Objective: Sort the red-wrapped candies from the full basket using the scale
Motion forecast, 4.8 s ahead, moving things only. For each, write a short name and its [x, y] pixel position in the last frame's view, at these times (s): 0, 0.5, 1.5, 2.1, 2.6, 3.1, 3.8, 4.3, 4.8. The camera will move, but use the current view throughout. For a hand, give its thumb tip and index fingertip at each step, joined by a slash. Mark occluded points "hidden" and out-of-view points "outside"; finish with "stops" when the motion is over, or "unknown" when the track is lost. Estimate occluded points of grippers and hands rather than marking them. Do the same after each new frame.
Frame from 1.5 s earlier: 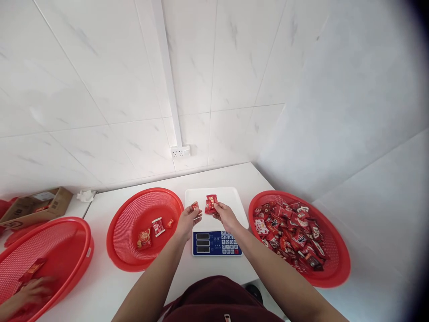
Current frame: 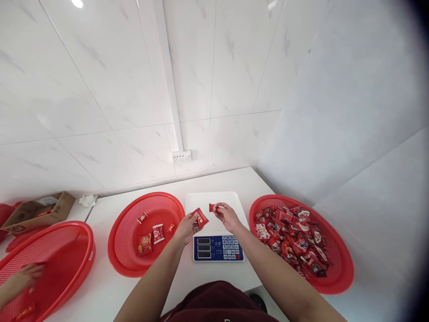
red candy with gold label: [199, 218] [208, 206] [206, 210] [166, 221] [138, 228] stops
red candy with white emblem: [213, 207] [220, 204] [213, 206] [157, 211] [146, 215] stops
red and white patterned candy packet: [261, 232] [261, 232] [261, 232] [261, 232] [261, 232] [276, 231] [224, 208] stops
left hand: [199, 212]/[200, 213] [214, 203]/[212, 201] [208, 199]/[211, 206] [162, 204]/[162, 209] [151, 216]/[146, 214] [180, 220]/[174, 214] [214, 212]/[214, 214] [210, 226]/[212, 215] [209, 222]/[211, 216]
right hand: [216, 210]/[215, 208] [217, 202]/[217, 202] [212, 208]/[215, 214] [235, 209]/[233, 212] [265, 234]/[270, 223] [270, 233]/[271, 227] [222, 214]/[222, 214] [233, 211]/[233, 203] [266, 243]/[269, 231]

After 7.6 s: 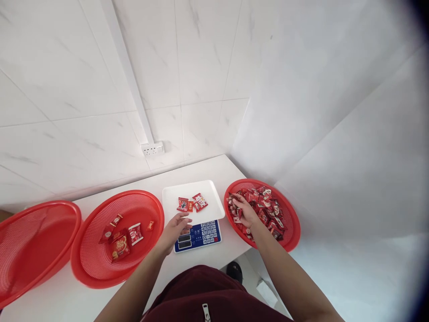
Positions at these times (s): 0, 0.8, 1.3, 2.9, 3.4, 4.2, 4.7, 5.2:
red plastic basket: [118, 238] [118, 238] [118, 238] hidden outside stops
red plastic basket: [34, 250] [34, 250] [34, 250] [34, 250] [11, 239] [115, 230] [118, 227] [118, 227]
dark red wrapped candy: hidden [183, 219] [191, 210] [192, 210] [192, 210] [192, 210] [192, 210] [190, 214]
red candy with white lettering: hidden [209, 216] [211, 213] [199, 244] [196, 249] [196, 247] [205, 216] [204, 210]
left hand: [189, 216]/[189, 214] [183, 219]/[184, 216] [186, 214]/[183, 208] unknown
right hand: [232, 201]/[231, 195] [202, 209]/[204, 197] [208, 204]/[209, 202] [198, 243]/[200, 240] [196, 247]/[197, 243] [197, 245]/[196, 241] [207, 217]/[206, 214] [203, 213]/[205, 205]

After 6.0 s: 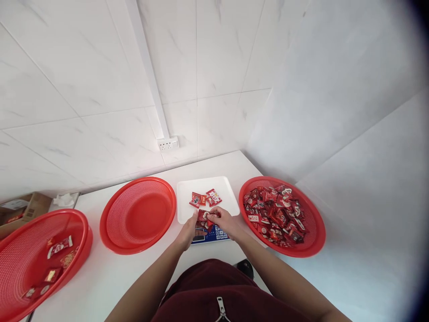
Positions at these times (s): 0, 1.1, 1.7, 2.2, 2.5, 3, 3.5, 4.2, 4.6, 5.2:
red and white patterned candy packet: [213, 197] [213, 197] [213, 197] [211, 202] [207, 207] [200, 213] [151, 212] stops
red candy with dark print: [196, 199] hidden [155, 215] [135, 205] stops
small orange candy: [203, 199] [200, 196] [173, 209] [138, 224] stops
dark red wrapped candy: [202, 216] [156, 219] stops
red candy with round white logo: [208, 224] [134, 218] stops
red candy with white lettering: [215, 214] [226, 217] [211, 204] [205, 204] [205, 203] [207, 201] stops
left hand: [200, 211]/[209, 218] [199, 203]/[204, 199] [155, 217]/[154, 212] [191, 218]/[193, 212] [201, 211]/[204, 200] [202, 212]/[201, 207] [156, 215]/[137, 204] [194, 221]/[189, 209] [199, 225]/[197, 217] [204, 226]/[202, 221]
right hand: [206, 215]/[209, 215] [223, 213]/[223, 212] [213, 203]/[216, 194] [214, 206]/[212, 203] [212, 209]/[212, 206] [204, 216]/[204, 213] [244, 206]/[243, 197] [254, 218]/[253, 214] [249, 216]/[250, 213] [267, 208]/[267, 210]

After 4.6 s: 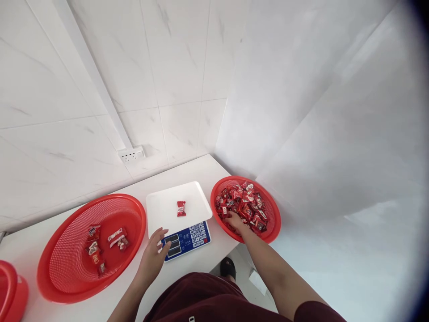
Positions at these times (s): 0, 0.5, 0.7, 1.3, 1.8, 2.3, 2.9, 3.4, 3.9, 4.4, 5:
small orange-red candy: hidden hidden hidden hidden [185, 234] [188, 200] stops
red candy with round emblem: hidden hidden hidden [196, 231] [196, 223] [195, 215] [174, 205] stops
red and white candy packet: hidden hidden hidden [174, 234] [164, 233] [159, 233] [168, 242] [185, 235] [191, 210] stops
small orange candy with yellow print: hidden hidden hidden hidden [169, 243] [168, 241] [171, 249] [173, 257] [180, 246] [178, 230] [179, 216]
left hand: [170, 240]/[168, 231] [175, 241]/[174, 234] [181, 238]/[181, 233] [177, 233]/[182, 234] [165, 233]/[166, 230] [162, 233]/[164, 231] [173, 242]/[172, 239] [175, 239]/[175, 238] [181, 240]/[178, 235] [178, 231]/[175, 227] [180, 223]/[180, 212]
right hand: [221, 217]/[222, 215] [235, 207]/[235, 208] [235, 202]/[235, 203] [183, 237]/[185, 235] [184, 228]/[184, 226] [187, 221]/[189, 213] [172, 237]/[171, 234] [185, 233]/[189, 236] [180, 251]/[177, 248] [193, 247]/[192, 243] [207, 248]/[205, 243]

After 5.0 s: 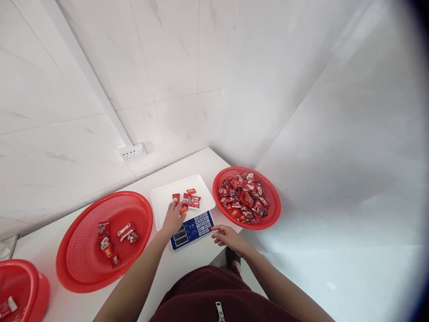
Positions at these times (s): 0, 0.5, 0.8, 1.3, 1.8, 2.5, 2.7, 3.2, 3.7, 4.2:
red plastic basket: [105, 241] [105, 241] [105, 241] [92, 240] [97, 234] stops
left hand: [186, 215]/[184, 204] [182, 215]/[182, 202] [156, 232]/[153, 216] [128, 246]/[124, 232] [188, 234]/[187, 220] [190, 235]/[190, 221] [191, 234]/[191, 221] [192, 237]/[194, 224] [192, 239]/[194, 228] [202, 238]/[204, 227]
right hand: [212, 234]/[211, 231] [217, 241]/[215, 237] [214, 241]/[211, 236] [217, 227]/[213, 223] [233, 218]/[230, 209] [232, 221]/[230, 213] [230, 213]/[228, 211] [243, 227]/[244, 211] [242, 208]/[240, 204] [248, 202]/[249, 200]

